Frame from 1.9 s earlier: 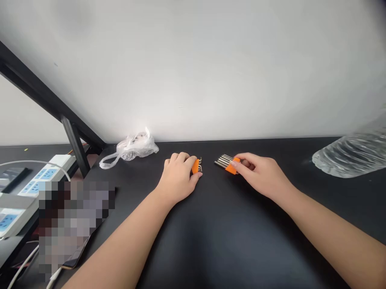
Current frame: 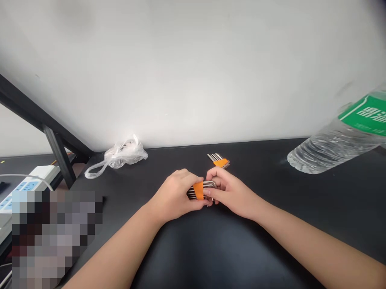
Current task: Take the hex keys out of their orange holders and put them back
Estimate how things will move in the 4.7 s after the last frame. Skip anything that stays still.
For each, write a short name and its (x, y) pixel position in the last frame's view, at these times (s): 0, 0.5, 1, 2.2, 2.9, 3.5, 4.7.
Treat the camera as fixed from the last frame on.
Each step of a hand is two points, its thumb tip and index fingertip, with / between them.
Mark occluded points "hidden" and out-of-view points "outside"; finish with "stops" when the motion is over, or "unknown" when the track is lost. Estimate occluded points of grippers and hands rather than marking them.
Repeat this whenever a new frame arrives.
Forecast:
orange hex key holder: (198, 191) (196, 186) (191, 185) (181, 177) stops
left hand: (206, 201)/(203, 185) (206, 200)/(201, 184) (201, 199)/(196, 186) (191, 186)/(183, 175) (191, 184)/(182, 175) stops
right hand: (205, 188)/(210, 185) (205, 187)/(206, 181) (209, 178)/(206, 178) (212, 178)/(216, 185) (212, 174)/(220, 181) (213, 179)/(209, 183) (214, 183)/(208, 188)

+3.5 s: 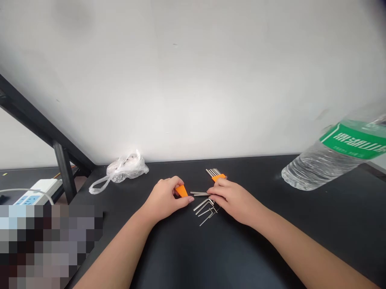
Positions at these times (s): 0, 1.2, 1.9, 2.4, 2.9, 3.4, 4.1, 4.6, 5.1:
right hand: (213, 195)/(209, 199) (214, 199)/(208, 204) (207, 195)/(201, 185) (208, 204)/(201, 205) (224, 216)/(213, 215) (223, 220)/(223, 226) (223, 215)/(217, 203) unknown

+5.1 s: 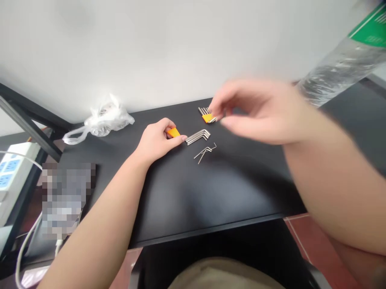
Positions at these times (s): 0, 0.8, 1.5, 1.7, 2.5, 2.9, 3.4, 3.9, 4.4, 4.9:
bunch of silver hex keys: (200, 141) (196, 144) (196, 138) (195, 139) (193, 141) (194, 140) (189, 141) (190, 140) (189, 140) (184, 148)
left hand: (185, 139)/(175, 132) (185, 138)/(175, 132) (185, 141)/(181, 129) (185, 141)/(179, 128) (185, 137)/(178, 125) (185, 138)/(179, 126) (185, 135)/(177, 122) stops
right hand: (217, 132)/(208, 131) (205, 140)/(201, 142) (213, 145)/(211, 148) (217, 152)/(219, 155) (211, 164)/(213, 168) (212, 166)/(212, 167) (202, 147)/(202, 150) (203, 145)/(200, 144) (202, 146)/(202, 150) (189, 151)/(189, 156)

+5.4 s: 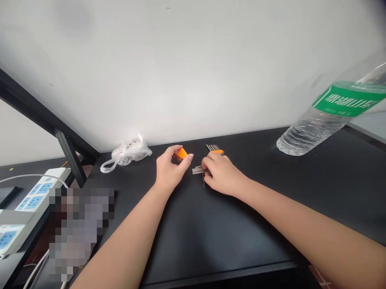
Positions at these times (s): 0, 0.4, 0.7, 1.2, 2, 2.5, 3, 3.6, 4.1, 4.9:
orange hex key holder: (182, 153) (183, 155) (184, 155) (184, 155) (189, 159) (190, 160) (193, 163) stops
left hand: (190, 155)/(184, 149) (192, 158)/(186, 150) (193, 158)/(186, 150) (193, 158)/(187, 151) (198, 166)/(191, 152) (198, 168)/(193, 153) (202, 171)/(197, 156) (197, 169)/(194, 156) (198, 171)/(195, 157) (203, 174)/(197, 157)
right hand: (209, 173)/(206, 172) (209, 176)/(204, 178) (208, 175)/(209, 180) (211, 172)/(202, 168) (215, 165)/(214, 171) (216, 160)/(216, 161) (219, 155)/(214, 160) (213, 168)/(213, 170) (216, 162)/(216, 165) (216, 158)/(208, 161)

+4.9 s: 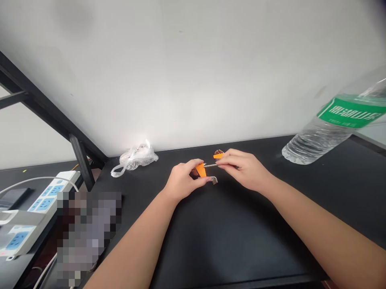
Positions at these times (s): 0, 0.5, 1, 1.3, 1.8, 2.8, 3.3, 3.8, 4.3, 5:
orange hex key holder: (201, 170) (202, 173) (205, 176) (205, 174) (203, 170) (194, 164) (197, 166) (204, 172) (196, 164) (199, 167)
bunch of silver hex keys: (212, 180) (212, 180) (212, 180) (212, 180) (212, 180) (207, 185) (209, 188) (209, 188) (206, 185) (205, 186)
left hand: (211, 181)/(204, 164) (212, 183)/(206, 167) (215, 187)/(212, 167) (214, 186)/(211, 164) (213, 181)/(208, 168) (201, 171)/(198, 158) (204, 174)/(201, 160) (210, 180)/(208, 169) (201, 172)/(200, 158) (206, 176)/(203, 162)
right hand: (224, 165)/(216, 168) (225, 166)/(217, 169) (215, 175)/(208, 171) (215, 173)/(209, 172) (211, 166)/(210, 166) (222, 180)/(222, 180) (218, 165)/(211, 168) (215, 171)/(208, 174) (221, 186)/(223, 188) (220, 170)/(218, 175)

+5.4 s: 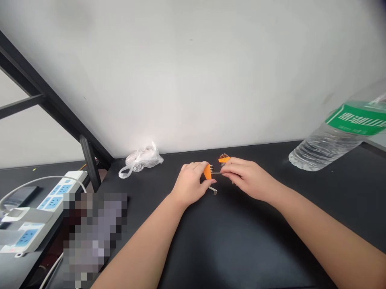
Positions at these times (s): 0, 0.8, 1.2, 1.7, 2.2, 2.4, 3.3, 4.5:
left hand: (215, 181)/(212, 167) (210, 175)/(207, 161) (210, 175)/(206, 161) (211, 176)/(207, 162) (211, 177)/(208, 163) (212, 178)/(209, 164) (214, 182)/(212, 169) (209, 174)/(204, 160)
right hand: (228, 172)/(223, 178) (219, 185)/(220, 189) (218, 186)/(221, 190) (226, 186)/(227, 192) (231, 186)/(232, 189) (229, 180)/(230, 183) (225, 174)/(224, 182) (224, 190)/(225, 190)

